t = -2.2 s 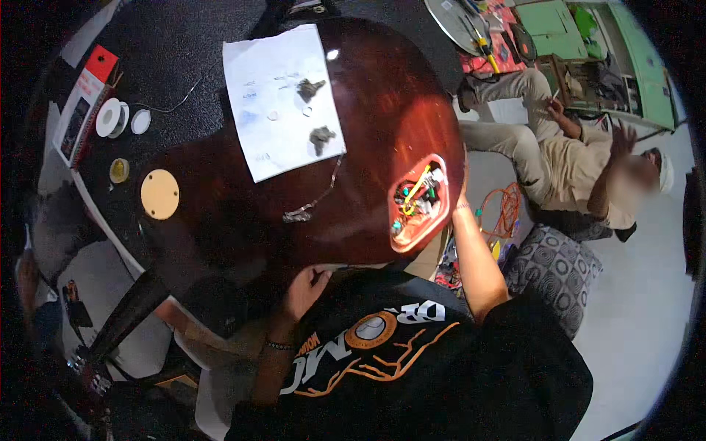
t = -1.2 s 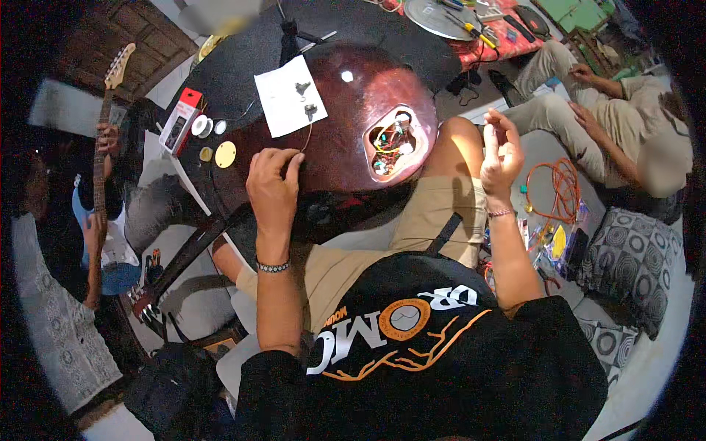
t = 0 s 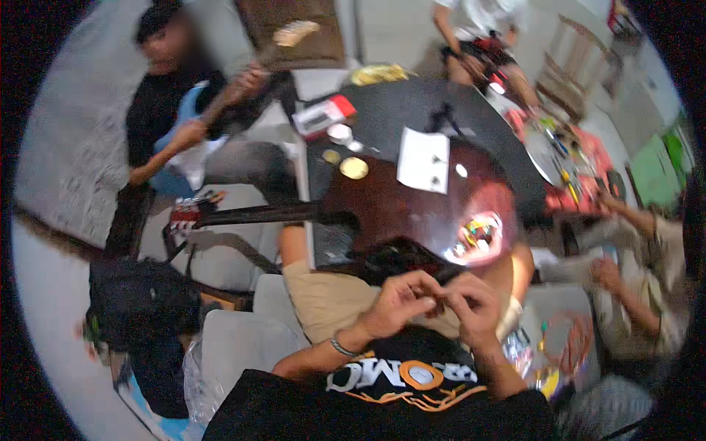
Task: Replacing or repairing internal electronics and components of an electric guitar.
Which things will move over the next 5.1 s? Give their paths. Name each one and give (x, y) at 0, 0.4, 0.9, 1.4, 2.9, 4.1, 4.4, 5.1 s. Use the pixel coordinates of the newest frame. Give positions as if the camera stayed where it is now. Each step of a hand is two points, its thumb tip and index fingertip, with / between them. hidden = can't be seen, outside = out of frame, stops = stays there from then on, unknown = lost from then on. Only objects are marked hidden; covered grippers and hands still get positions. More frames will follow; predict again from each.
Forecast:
piece of solder wire: (381, 251) (449, 305) (453, 289) (454, 274) (474, 195) (460, 224) (473, 213) (420, 198)
left hand: (431, 299)/(436, 293) (442, 309)/(444, 312) (437, 284)/(438, 288) (441, 271)/(439, 273) (464, 200)/(462, 189) (443, 219)/(441, 230) (464, 206)/(463, 212) (402, 201)/(401, 202)
right hand: (439, 297)/(438, 291) (452, 304)/(453, 301) (470, 294)/(473, 294) (468, 280)/(473, 278) (488, 195)/(482, 193) (482, 228)/(486, 220) (486, 214)/(487, 206) (571, 183)/(561, 187)

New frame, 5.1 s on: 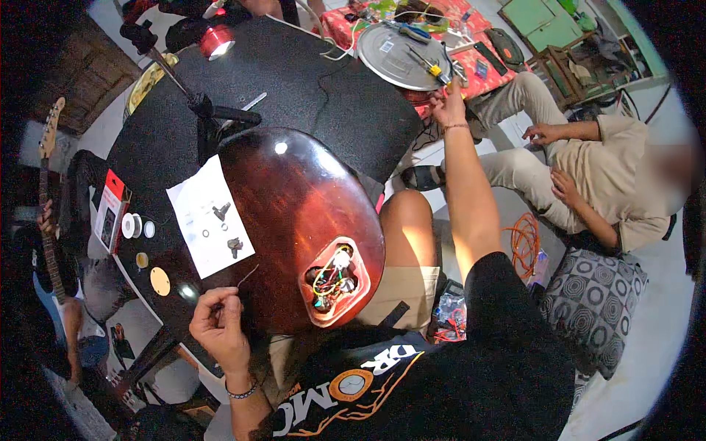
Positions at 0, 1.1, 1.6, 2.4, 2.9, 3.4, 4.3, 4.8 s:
piece of solder wire: (244, 279) (313, 279) (321, 277) (312, 270) (320, 263) (325, 262) stops
yellow and black soldering iron: (436, 71) (482, 219) (450, 291) (414, 297) (411, 293) (404, 296) (409, 294) (403, 298)
left hand: (230, 292)/(231, 291) (306, 290)/(301, 284) (314, 291)/(312, 283) (296, 276)/(297, 267) (303, 269)/(304, 262) (311, 274)/(311, 265) (311, 272)/(314, 261) (310, 271)/(315, 260)
right hand: (457, 76)/(444, 84) (540, 206)/(525, 188) (485, 313)/(504, 285) (442, 324)/(460, 287) (434, 315)/(455, 288) (422, 321)/(458, 290) (423, 318)/(463, 292) (418, 319)/(457, 292)

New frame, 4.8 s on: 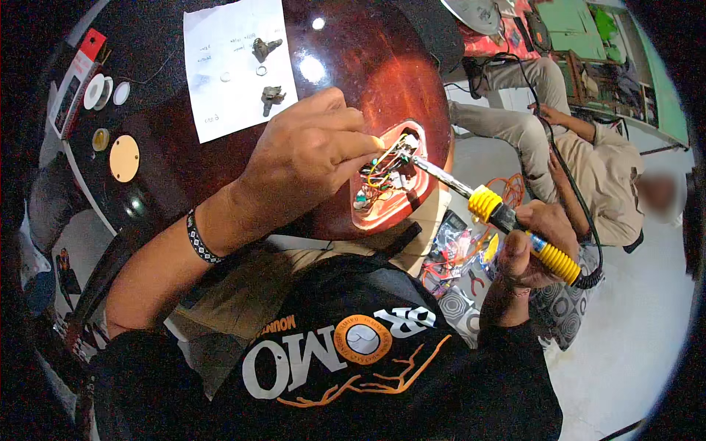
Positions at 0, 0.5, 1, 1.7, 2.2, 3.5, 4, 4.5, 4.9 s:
right hand: (499, 230)/(531, 210) (494, 251)/(517, 220) (490, 248)/(515, 215) (491, 240)/(514, 211) (487, 241)/(514, 211) (496, 238)/(521, 213) (489, 238)/(514, 213) stops

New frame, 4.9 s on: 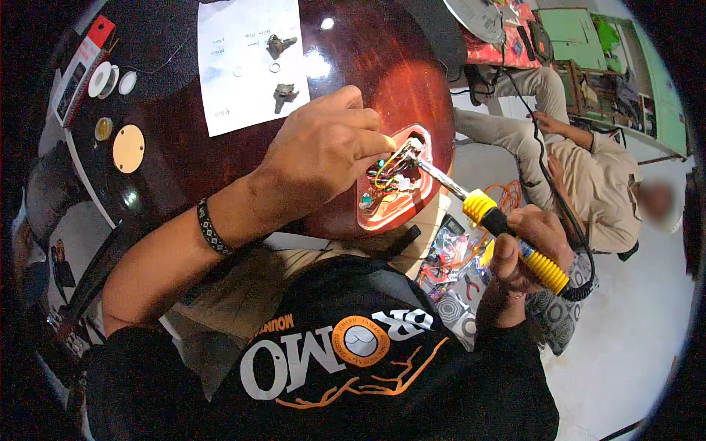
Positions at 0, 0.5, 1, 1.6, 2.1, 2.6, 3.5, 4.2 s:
piece of solder wire: (399, 151) (400, 151) (399, 151) (399, 150) (396, 150) (340, 123) (191, 154) (191, 154)
yellow and black soldering iron: (479, 206) (478, 205) (479, 203) (477, 203) (493, 208) (572, 158) (515, 46) (482, 27)
left hand: (375, 160)/(389, 146) (375, 162)/(388, 145) (373, 159)/(386, 146) (376, 158)/(386, 147) (376, 158)/(382, 146) (332, 128)/(338, 116) (192, 184)/(173, 153) (278, 214)/(273, 212)
right hand: (487, 238)/(515, 214) (488, 237)/(513, 213) (489, 236)/(514, 211) (486, 236)/(513, 211) (504, 237)/(525, 216) (583, 175)/(575, 154) (513, 52)/(505, 51) (482, 31)/(472, 39)

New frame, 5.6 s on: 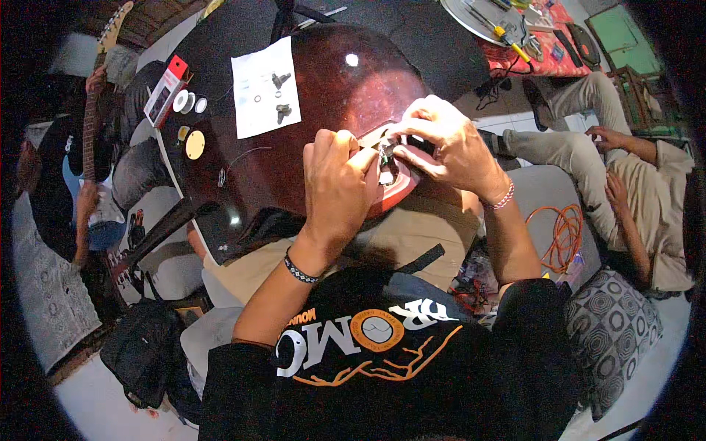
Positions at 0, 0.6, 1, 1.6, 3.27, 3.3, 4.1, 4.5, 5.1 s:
left hand: (377, 163)/(373, 156) (375, 163)/(371, 156) (376, 163)/(371, 156) (365, 164)/(364, 155) (364, 169)/(355, 165) (366, 167)/(357, 165) (379, 170)/(367, 164) (376, 167)/(368, 161) (369, 164)/(364, 156)

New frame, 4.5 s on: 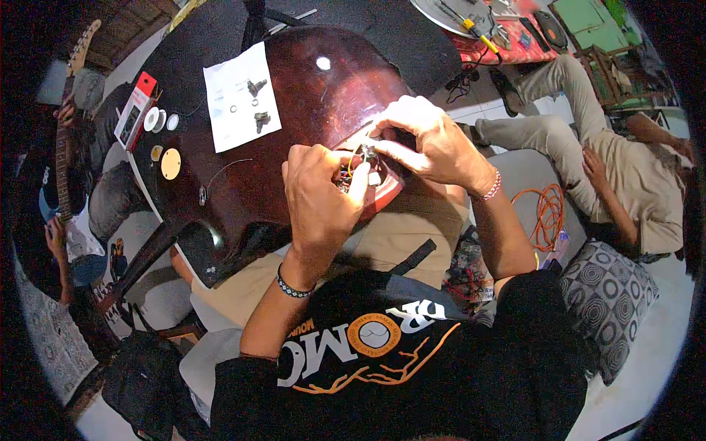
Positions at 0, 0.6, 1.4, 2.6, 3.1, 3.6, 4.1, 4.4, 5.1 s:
small metal potentiometer with wires: (367, 147) (367, 147) (373, 143) (377, 145) (372, 147) (378, 146) (382, 143) (387, 145) (380, 147)
left hand: (361, 169)/(352, 163) (353, 167)/(348, 158) (364, 161)/(358, 150) (356, 195)/(353, 182) (361, 198)/(355, 193) (370, 203)/(371, 177) (365, 198)/(363, 186) (366, 198)/(364, 187) (371, 206)/(370, 179)
right hand: (377, 148)/(381, 136) (377, 148)/(377, 132) (381, 149)/(379, 134) (387, 148)/(381, 134) (388, 153)/(375, 137) (390, 152)/(382, 137) (394, 147)/(386, 134) (404, 148)/(385, 131) (397, 148)/(381, 134)

